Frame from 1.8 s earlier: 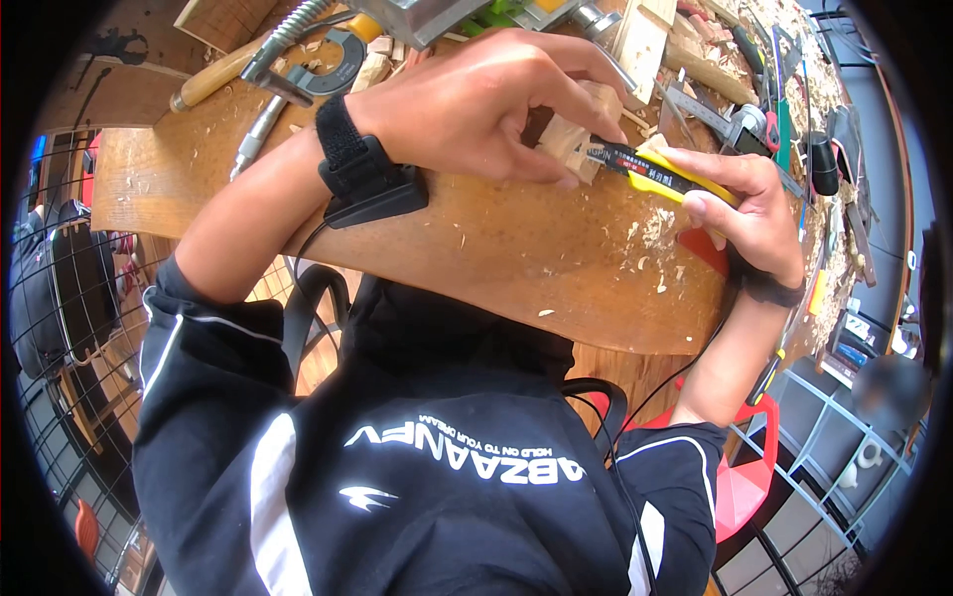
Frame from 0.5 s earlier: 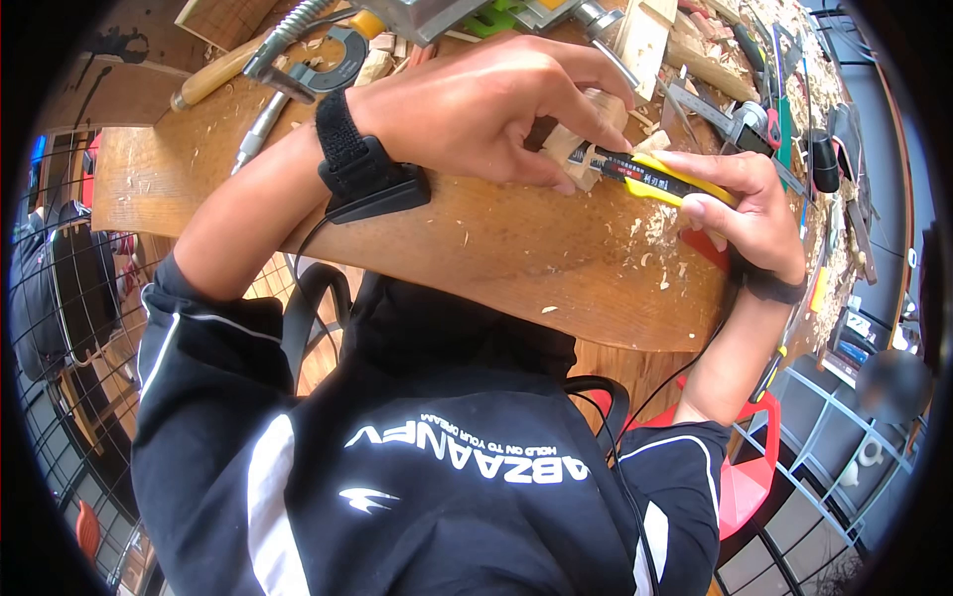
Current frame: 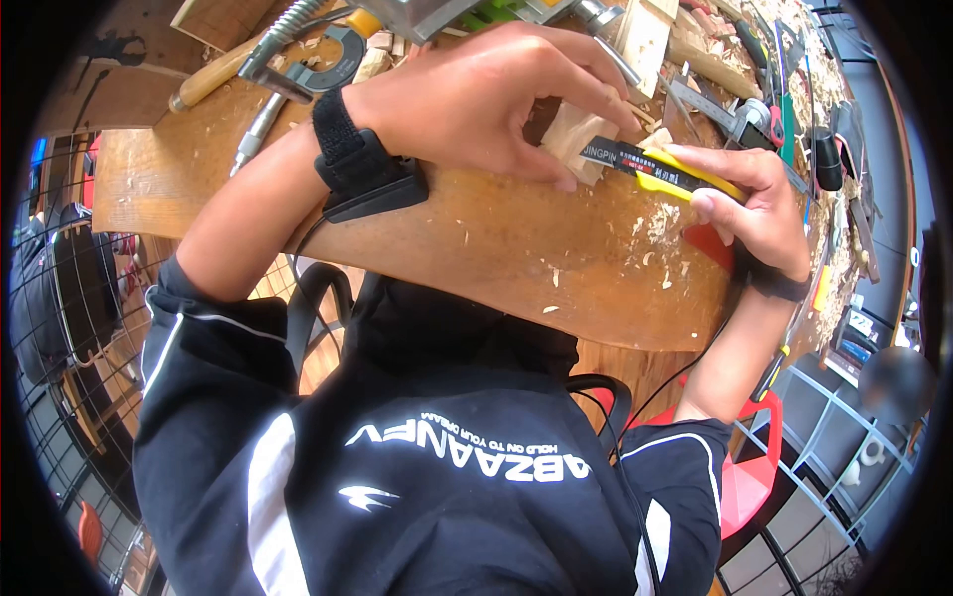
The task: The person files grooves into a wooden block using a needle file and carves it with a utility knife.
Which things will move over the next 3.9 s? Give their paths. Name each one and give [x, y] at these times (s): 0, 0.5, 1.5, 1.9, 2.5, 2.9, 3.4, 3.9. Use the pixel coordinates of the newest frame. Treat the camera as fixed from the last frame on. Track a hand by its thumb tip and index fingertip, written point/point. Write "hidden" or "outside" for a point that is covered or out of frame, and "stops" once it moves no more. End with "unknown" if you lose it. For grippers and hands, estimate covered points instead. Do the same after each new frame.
wooden block: [579, 139] [580, 138] [596, 121] [590, 112] [563, 136] [570, 126] [617, 137] [565, 140]
yellow and black utility knife: [664, 171] [666, 169] [707, 129] [773, 123] [778, 99] [774, 100] [776, 96] [800, 112]
left hand: [554, 172]/[635, 129] [559, 173]/[642, 115] [585, 169]/[668, 52] [569, 154]/[645, 66] [560, 187]/[620, 79] [568, 173]/[628, 75] [604, 184]/[676, 114] [612, 170]/[686, 106]
right hand: [695, 204]/[670, 152] [695, 197]/[668, 144] [740, 172]/[719, 113] [801, 161]/[784, 95] [806, 132]/[796, 80] [801, 134]/[788, 78] [792, 117]/[780, 71] [811, 116]/[795, 78]

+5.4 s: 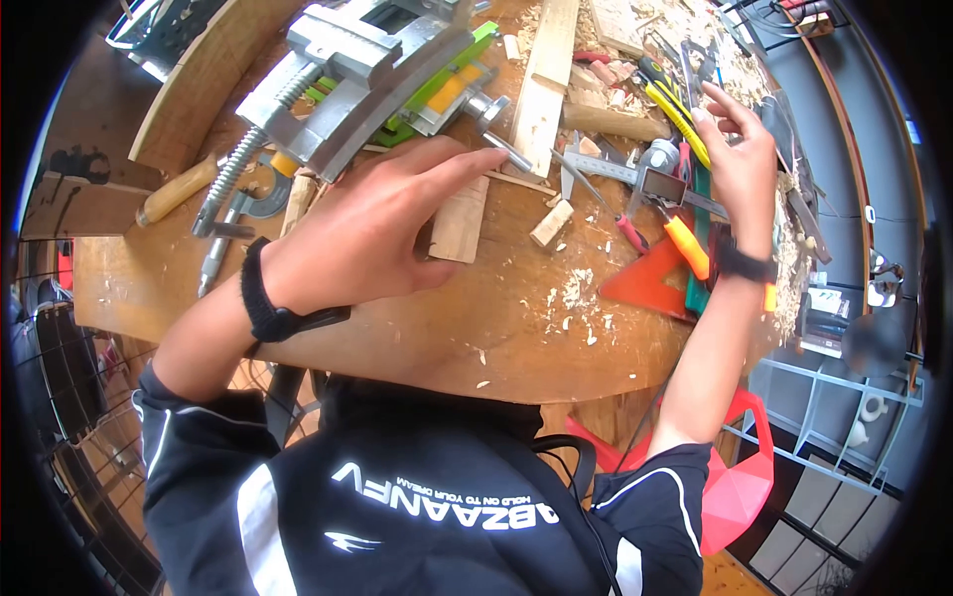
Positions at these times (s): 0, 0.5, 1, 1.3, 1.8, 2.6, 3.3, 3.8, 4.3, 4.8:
wooden block: [459, 219] [462, 217] [462, 216] [467, 222] [456, 224] [460, 223] [461, 222] [466, 218] [474, 218] [489, 226]
needle file with pink handle: [609, 210] [588, 189] [583, 186] [550, 218] [562, 212] [621, 172] [560, 209] [607, 174] [697, 149] [678, 151]
left hand: [441, 259]/[509, 152] [444, 258]/[492, 162] [442, 256]/[491, 163] [445, 257]/[502, 168] [436, 259]/[498, 158] [432, 255]/[502, 157] [434, 255]/[503, 157] [438, 258]/[505, 163] [449, 270]/[509, 165] [467, 279]/[535, 172]
right hand: [698, 116]/[705, 90] [605, 205]/[608, 200] [603, 199]/[598, 181] [577, 226]/[561, 206] [599, 223]/[587, 211] [678, 180]/[656, 139] [592, 201]/[569, 184] [620, 168]/[619, 161] [669, 155]/[663, 158] [703, 158]/[661, 144]

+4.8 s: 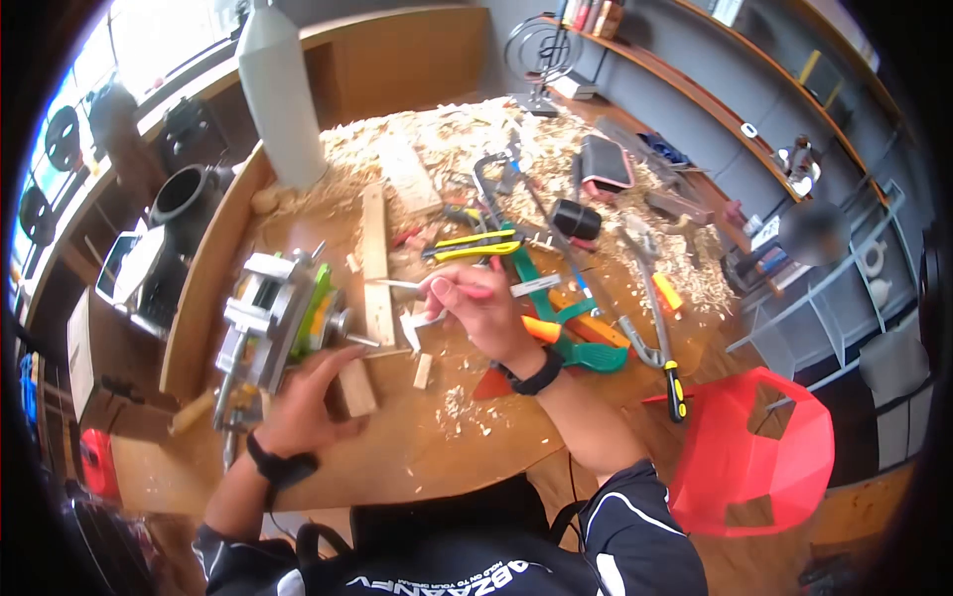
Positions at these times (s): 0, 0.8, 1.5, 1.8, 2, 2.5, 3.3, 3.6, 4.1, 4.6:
wooden block: [356, 387] [352, 395] [357, 406] stops
needle file with pink handle: [429, 288] [425, 345] [401, 372] [407, 366] [407, 366] [413, 362] [422, 353] [411, 359] [405, 364] [420, 352]
left hand: [362, 421]/[363, 349] [350, 419]/[359, 356] [345, 427]/[371, 368] stops
right hand: [437, 283]/[422, 289] [429, 294]/[435, 332] [395, 329]/[412, 358] [402, 319]/[417, 350] [401, 319]/[417, 351] [411, 307]/[422, 343] [416, 305]/[428, 340] [410, 308]/[421, 342] [405, 317]/[418, 348] [420, 303]/[432, 337]

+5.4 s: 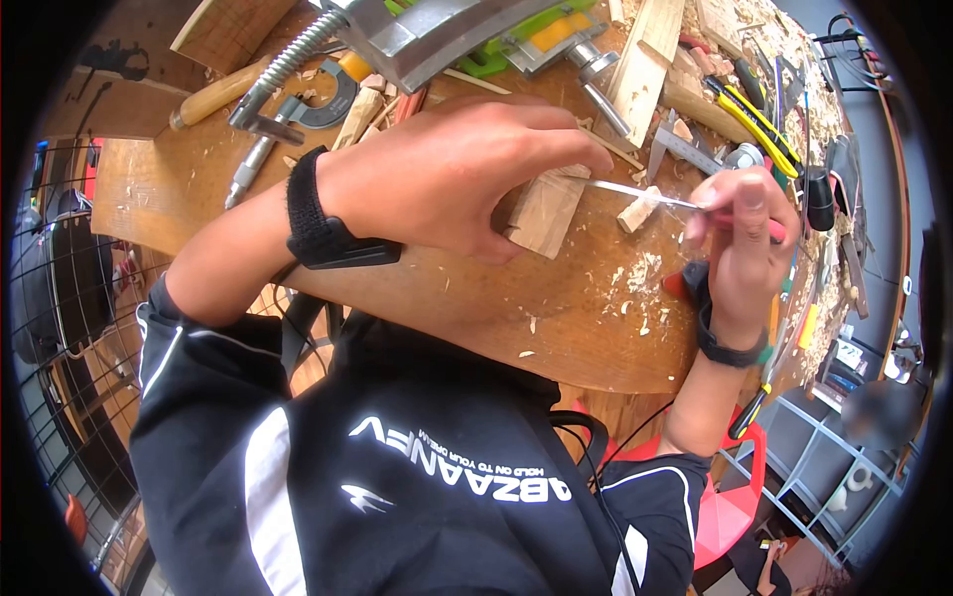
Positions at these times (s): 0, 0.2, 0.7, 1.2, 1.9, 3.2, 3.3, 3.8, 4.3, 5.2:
needle file with pink handle: [677, 204] [698, 212] [677, 206] [683, 210] [670, 211] [661, 228] [661, 230] [661, 237] [660, 249] [687, 229]
left hand: [500, 245]/[603, 171] [507, 230]/[611, 165] stops
right hand: [754, 175]/[705, 204] [766, 183]/[718, 211] [750, 179]/[704, 207] [758, 181]/[709, 211] [748, 178]/[704, 212] [735, 214]/[697, 230] [735, 213]/[699, 230] [727, 236]/[698, 242] [730, 252]/[697, 257] [787, 207]/[730, 228]

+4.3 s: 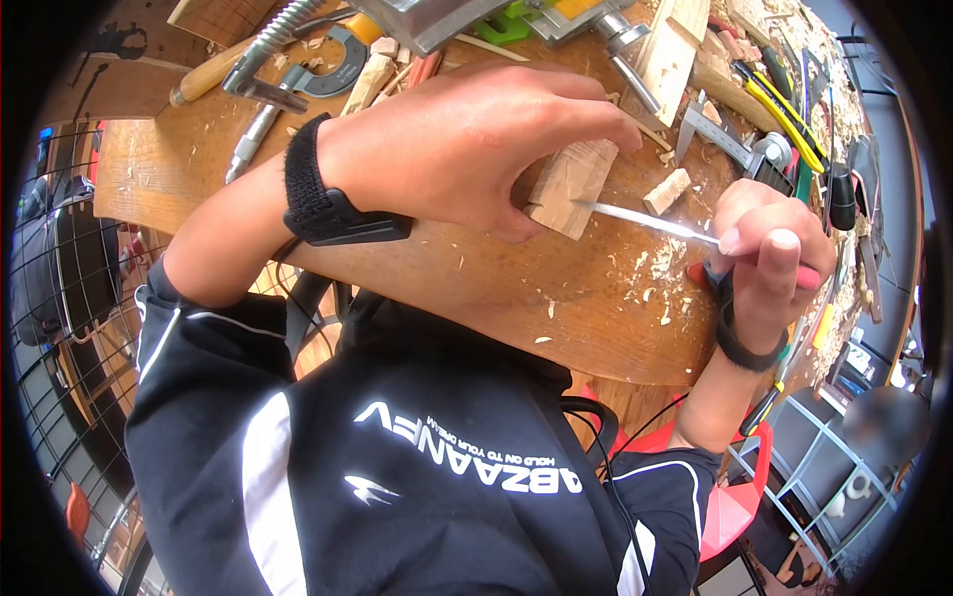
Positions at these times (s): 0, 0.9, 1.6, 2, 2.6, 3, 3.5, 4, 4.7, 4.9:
needle file with pink handle: [695, 235] [720, 216] [681, 190] [681, 192] [675, 191] [678, 191] [678, 193] [658, 190] [670, 190] [668, 190]
right hand: [771, 244]/[732, 246] [826, 202]/[764, 219] [748, 188]/[715, 196] [741, 184]/[709, 199] [715, 195]/[695, 202] [732, 188]/[709, 191] [730, 190]/[703, 194] [683, 208]/[688, 197] stops

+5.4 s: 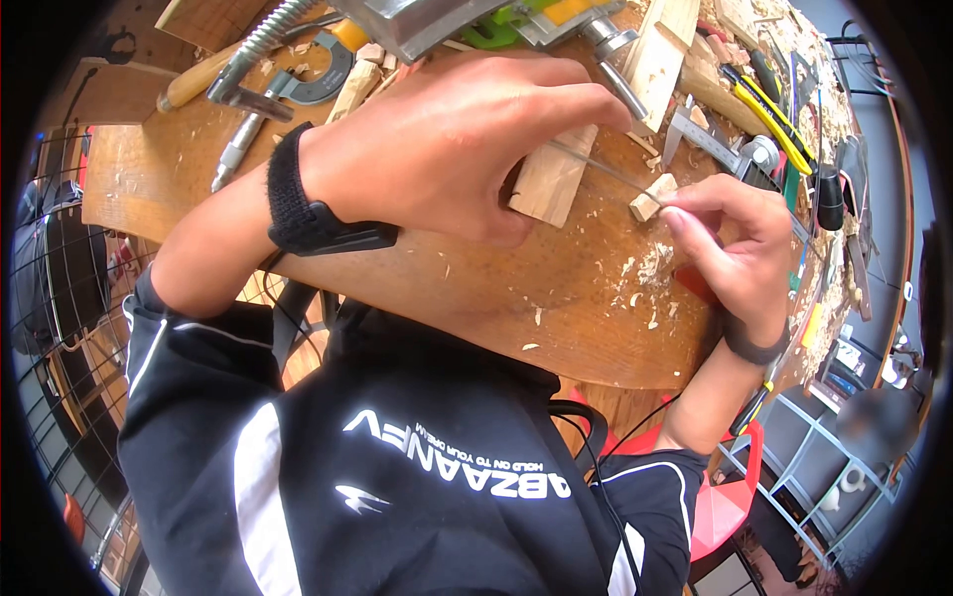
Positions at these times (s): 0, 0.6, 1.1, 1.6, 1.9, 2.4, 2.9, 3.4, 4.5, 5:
wooden block: [552, 174] [555, 174] [551, 162] [553, 173] [558, 171] [566, 172] [560, 173] [557, 171] [555, 158] [554, 155]
needle file with pink handle: [649, 195] [658, 185] [683, 172] [660, 176] [665, 175] [660, 177] [671, 174] [667, 171] [667, 180] [667, 186]
left hand: [515, 199]/[624, 123] [520, 195]/[636, 121] [517, 184]/[629, 109] [516, 188]/[632, 116] [516, 193]/[634, 117] [524, 197]/[641, 115] [520, 188]/[644, 114] [540, 205]/[653, 88] [530, 193]/[621, 86] [531, 189]/[629, 78]
right hand: [670, 213]/[670, 204] [680, 199]/[681, 190] [700, 197]/[705, 183] [678, 191]/[684, 181] [685, 191]/[693, 183] [678, 192]/[685, 187] [691, 190]/[697, 184] [685, 187]/[694, 183] [691, 195]/[697, 188] [689, 198]/[693, 192]

